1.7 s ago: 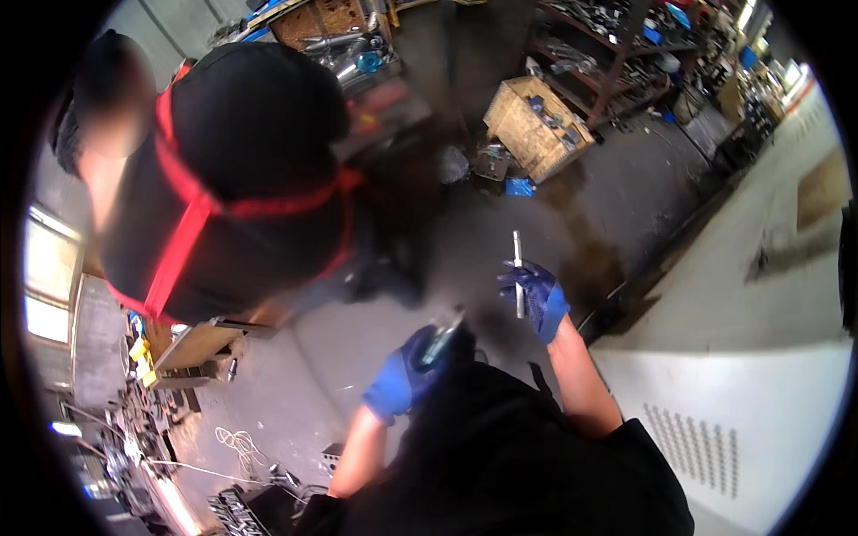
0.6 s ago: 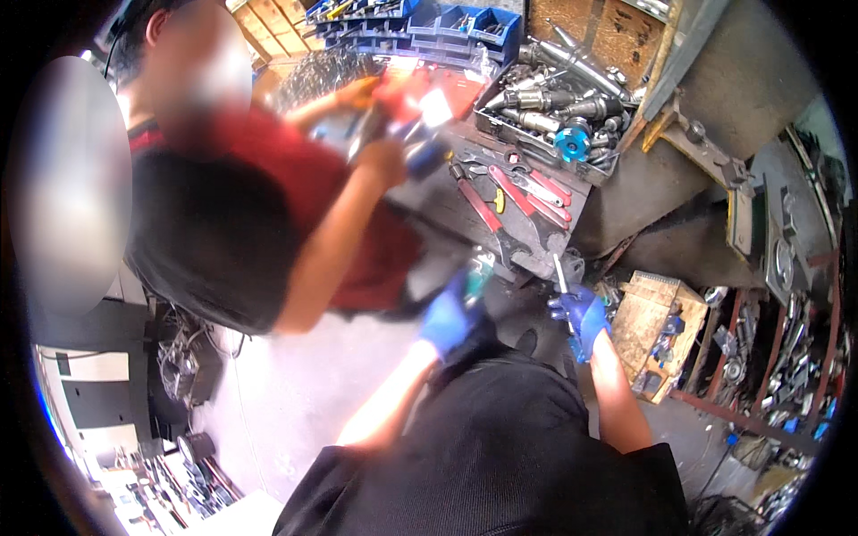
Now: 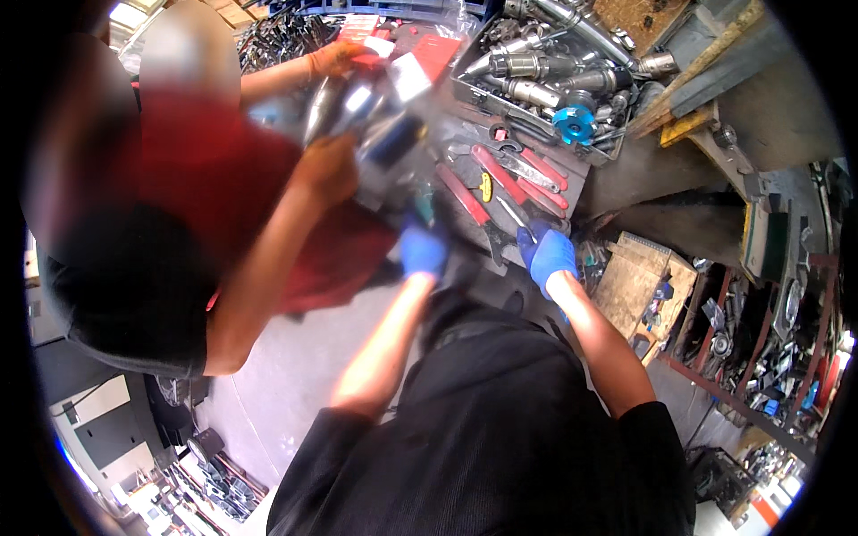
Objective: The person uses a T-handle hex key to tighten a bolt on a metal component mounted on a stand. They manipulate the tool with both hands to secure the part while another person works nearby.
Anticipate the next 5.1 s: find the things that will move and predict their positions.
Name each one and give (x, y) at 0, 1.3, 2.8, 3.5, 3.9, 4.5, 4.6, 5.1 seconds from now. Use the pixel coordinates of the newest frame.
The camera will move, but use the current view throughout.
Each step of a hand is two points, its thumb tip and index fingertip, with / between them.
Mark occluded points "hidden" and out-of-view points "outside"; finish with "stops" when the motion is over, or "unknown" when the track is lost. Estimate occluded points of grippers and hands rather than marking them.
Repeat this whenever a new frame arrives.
hex key set in green holder: (425, 205) (442, 198) stops
right hand: (521, 231)/(531, 230) (527, 229)/(537, 234) (521, 260)/(531, 264) stops

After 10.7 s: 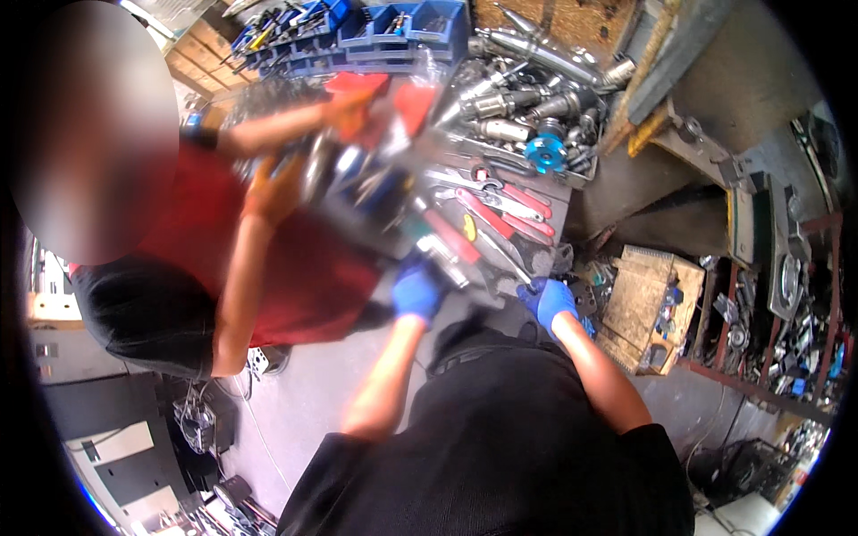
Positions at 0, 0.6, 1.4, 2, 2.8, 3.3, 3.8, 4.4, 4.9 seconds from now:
cylindrical steel boring head tool holder: (318, 166) (318, 166) (318, 166) (318, 166) (318, 166) (318, 166) (318, 166) (316, 160) (329, 150)
left hand: (447, 272)/(430, 251) (447, 273)/(431, 253) (449, 281)/(433, 256) (445, 279)/(426, 248) (447, 281)/(428, 250) (446, 285)/(428, 250) (448, 286)/(430, 251) (328, 167)/(305, 169) (332, 170)/(315, 163)
right hand: (518, 289)/(529, 289) (520, 289)/(531, 292) (522, 289)/(533, 291) (518, 288)/(529, 288) (519, 287)/(529, 288) (519, 287)/(529, 288) (522, 288)/(532, 287) (523, 289)/(534, 290) (546, 315)/(551, 319)

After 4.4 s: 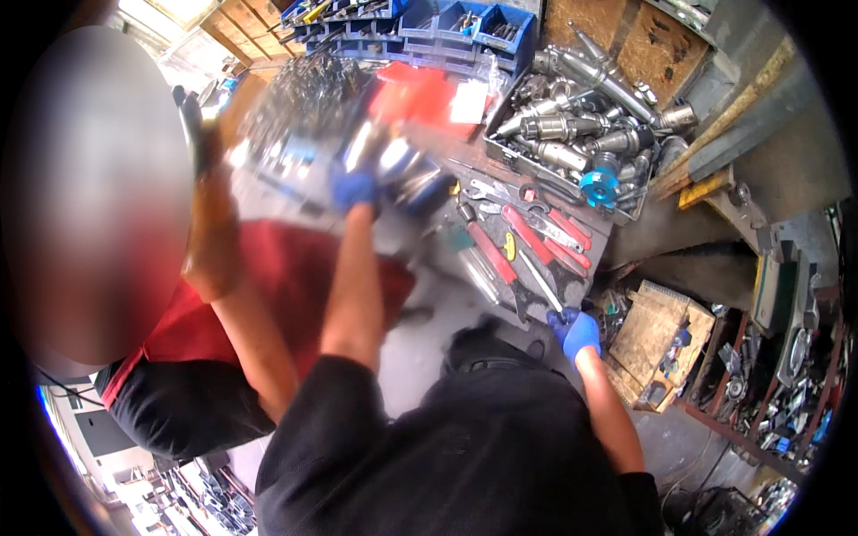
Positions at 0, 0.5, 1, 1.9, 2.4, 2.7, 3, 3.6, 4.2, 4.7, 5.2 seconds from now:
cylindrical steel boring head tool holder: (362, 149) (373, 138) (362, 121) (757, 429) (802, 438) hidden hidden (822, 357) (823, 365) (815, 349) (818, 358)
left hand: (372, 158)/(347, 155) (372, 159)/(355, 149) (381, 144)/(371, 136) (724, 417)/(732, 396) (762, 459)/(794, 397) unknown
right hand: (549, 314)/(558, 317) (566, 344)/(569, 348) (603, 339)/(602, 336) (757, 424)/(751, 379) (794, 460)/(826, 387) unknown

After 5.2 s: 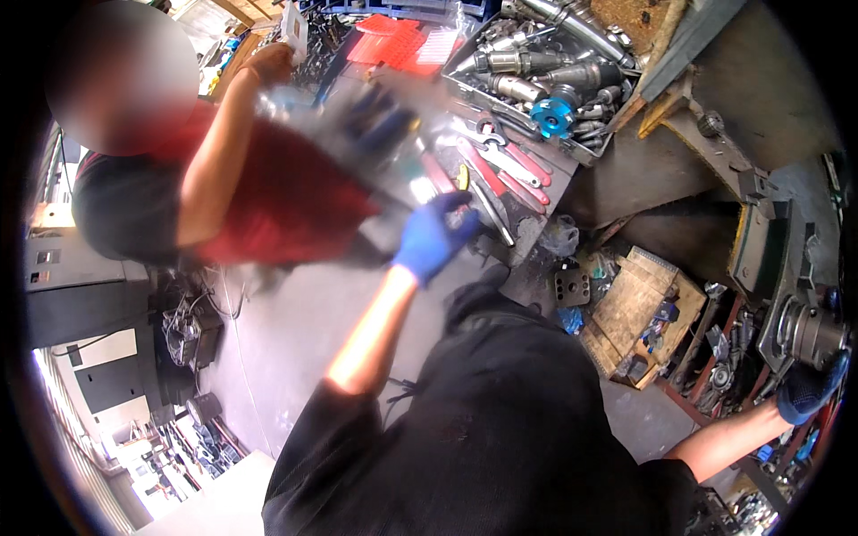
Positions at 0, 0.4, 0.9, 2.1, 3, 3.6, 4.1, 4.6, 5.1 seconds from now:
hex key set in green holder: (421, 185) (421, 185) (418, 181) (565, 216) (600, 268) (582, 267) (444, 193) (426, 191) (420, 184)
long silver hex key: hidden hidden hidden hidden (639, 254) (649, 249) (652, 251) (612, 274) (576, 255)
left hand: (472, 216)/(466, 200) (428, 172)/(407, 177) (432, 173)/(412, 174) (557, 246)/(567, 208) (584, 297)/(601, 252) (558, 306)/(587, 266) (458, 212)/(458, 205) (439, 195)/(440, 192) (432, 188)/(423, 174)

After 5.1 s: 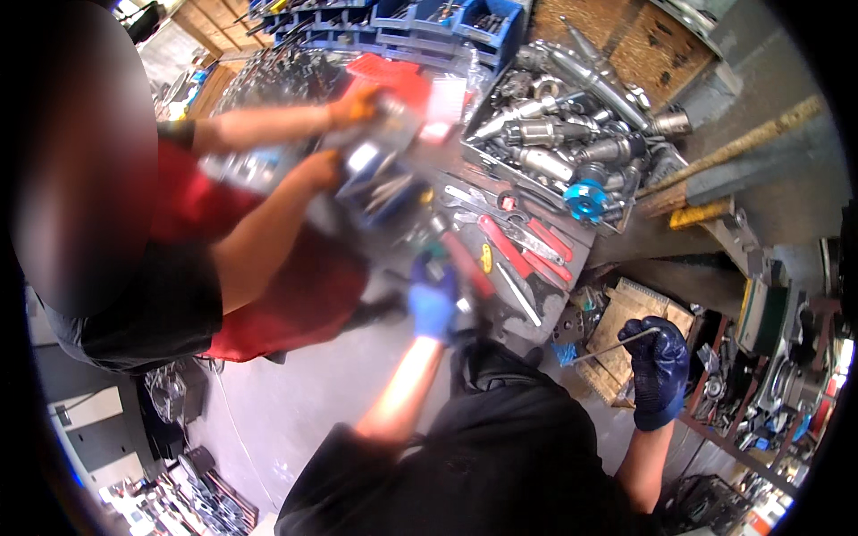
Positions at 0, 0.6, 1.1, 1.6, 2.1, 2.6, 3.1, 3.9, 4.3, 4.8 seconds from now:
hex key set in green holder: (441, 269) (474, 287) (474, 287) (474, 287) (474, 287) (428, 257) (407, 260) (621, 371) (629, 368) (620, 372)
long silver hex key: (615, 346) (686, 380) (750, 411) (766, 407) (684, 390) (664, 366) (657, 369) (714, 408) (719, 403) (706, 388)
left hand: (451, 269)/(438, 253) (677, 379)/(673, 376) (771, 403)/(766, 399) (785, 402)/(783, 397) (552, 310)/(536, 301) (445, 262)/(409, 258) (419, 271)/(396, 272) (612, 367)/(612, 333) (613, 361)/(614, 341) (608, 365)/(602, 345)
right hand: (640, 338)/(642, 327) (694, 397)/(704, 365) (723, 428)/(730, 414) (746, 415)/(760, 401) (671, 380)/(674, 372) (654, 371)/(654, 363) (665, 369)/(664, 356) (732, 409)/(734, 382) (738, 405)/(739, 382) (719, 384)/(718, 369)

